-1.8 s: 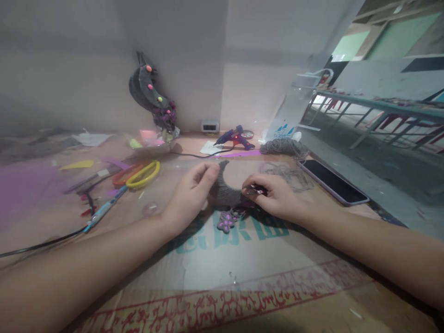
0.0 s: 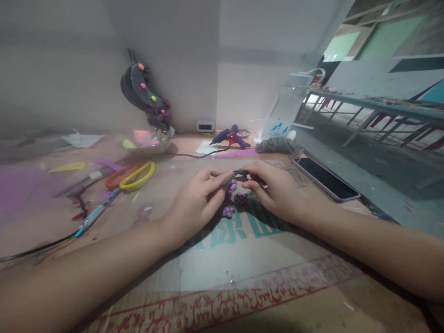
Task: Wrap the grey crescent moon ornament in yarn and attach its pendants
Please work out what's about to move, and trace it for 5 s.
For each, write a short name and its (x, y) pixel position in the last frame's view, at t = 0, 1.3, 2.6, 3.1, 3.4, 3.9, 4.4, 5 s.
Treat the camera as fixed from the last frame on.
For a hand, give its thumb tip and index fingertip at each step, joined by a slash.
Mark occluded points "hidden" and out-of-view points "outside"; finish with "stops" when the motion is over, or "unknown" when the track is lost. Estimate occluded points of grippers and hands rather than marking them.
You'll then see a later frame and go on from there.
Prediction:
grey yarn-wrapped crescent moon with purple flower pendants: (226, 179) (215, 174) (214, 169) (215, 169) (212, 169) (216, 171) (217, 174) (220, 182)
small dark thread snips: (244, 175) (250, 172) (247, 187) (249, 188) (247, 187) (247, 186) (248, 188) (248, 192)
left hand: (223, 189)/(237, 178) (219, 170)/(217, 169) (227, 184)/(228, 167) (229, 185)/(232, 168) (229, 185)/(232, 167) (228, 181)/(231, 167) (237, 200)/(232, 181) (238, 206)/(231, 190)
right hand: (243, 183)/(239, 176) (239, 176)/(244, 184) (234, 191)/(243, 200) (237, 194)/(247, 204) (236, 192)/(244, 201) (235, 194)/(235, 198) (233, 197)/(239, 201) (247, 197)/(237, 191)

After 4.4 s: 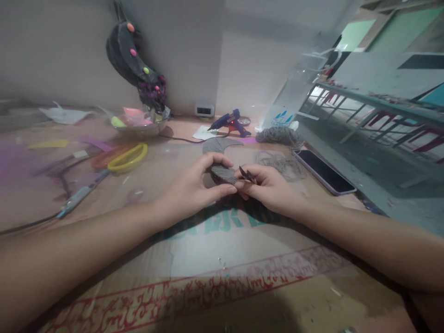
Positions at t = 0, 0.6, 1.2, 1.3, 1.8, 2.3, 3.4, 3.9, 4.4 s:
grey yarn-wrapped crescent moon with purple flower pendants: (214, 159) (217, 168) (218, 175) stops
small dark thread snips: (247, 176) (246, 180) (242, 189) (242, 189) (241, 191) stops
left hand: (234, 187)/(230, 168) (235, 194)/(228, 177) (231, 199)/(230, 181) (231, 199)/(229, 180) (231, 199)/(230, 182) (234, 201)/(231, 183) stops
right hand: (230, 184)/(236, 189) (244, 185)/(235, 179) (244, 195)/(237, 185) stops

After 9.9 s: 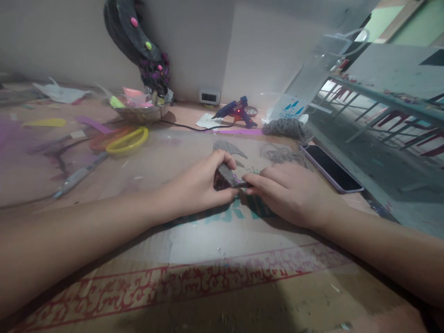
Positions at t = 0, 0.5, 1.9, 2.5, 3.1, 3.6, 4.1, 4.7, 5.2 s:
left hand: (235, 192)/(233, 171) (232, 189)/(232, 170) (237, 190)/(231, 171) (238, 191)/(229, 171) (236, 192)/(230, 173) (231, 186)/(229, 169) stops

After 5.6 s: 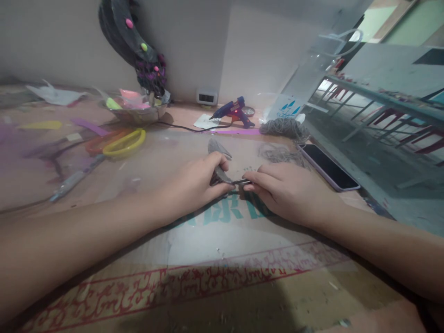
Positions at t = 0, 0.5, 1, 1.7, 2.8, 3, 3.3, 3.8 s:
small dark thread snips: (243, 182) (245, 180) (243, 185) (249, 174) (250, 184) stops
left hand: (230, 186)/(225, 173) (229, 183)/(226, 170) (229, 188)/(229, 174) (238, 197)/(232, 170) (237, 194)/(234, 171) (233, 191)/(233, 170) (234, 193)/(240, 159) (237, 196)/(242, 163)
right hand: (249, 186)/(245, 179) (249, 186)/(243, 176) (247, 189)/(241, 181) (253, 179)/(245, 170) (250, 191)/(243, 179) stops

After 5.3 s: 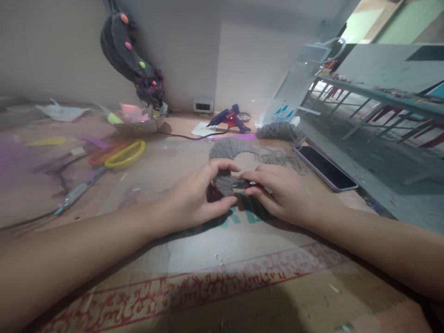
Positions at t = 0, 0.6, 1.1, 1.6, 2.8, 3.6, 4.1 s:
grey yarn-wrapped crescent moon with purple flower pendants: (219, 166) (222, 167) (220, 166) (226, 169) (236, 179) (229, 185) (227, 188)
small dark thread snips: (243, 185) (242, 186) (244, 185) (267, 166) (267, 185) (264, 179) (249, 176)
left hand: (233, 200)/(236, 170) (233, 202)/(238, 175) (237, 199)/(236, 170) (231, 195)/(242, 164) (228, 171)/(221, 176) (228, 173)/(224, 181) (229, 178)/(223, 186)
right hand: (246, 190)/(239, 180) (245, 192)/(237, 182) (246, 191)/(238, 180) (252, 171)/(254, 153) (246, 185)/(251, 189) (252, 190)/(246, 172) (253, 181)/(243, 171)

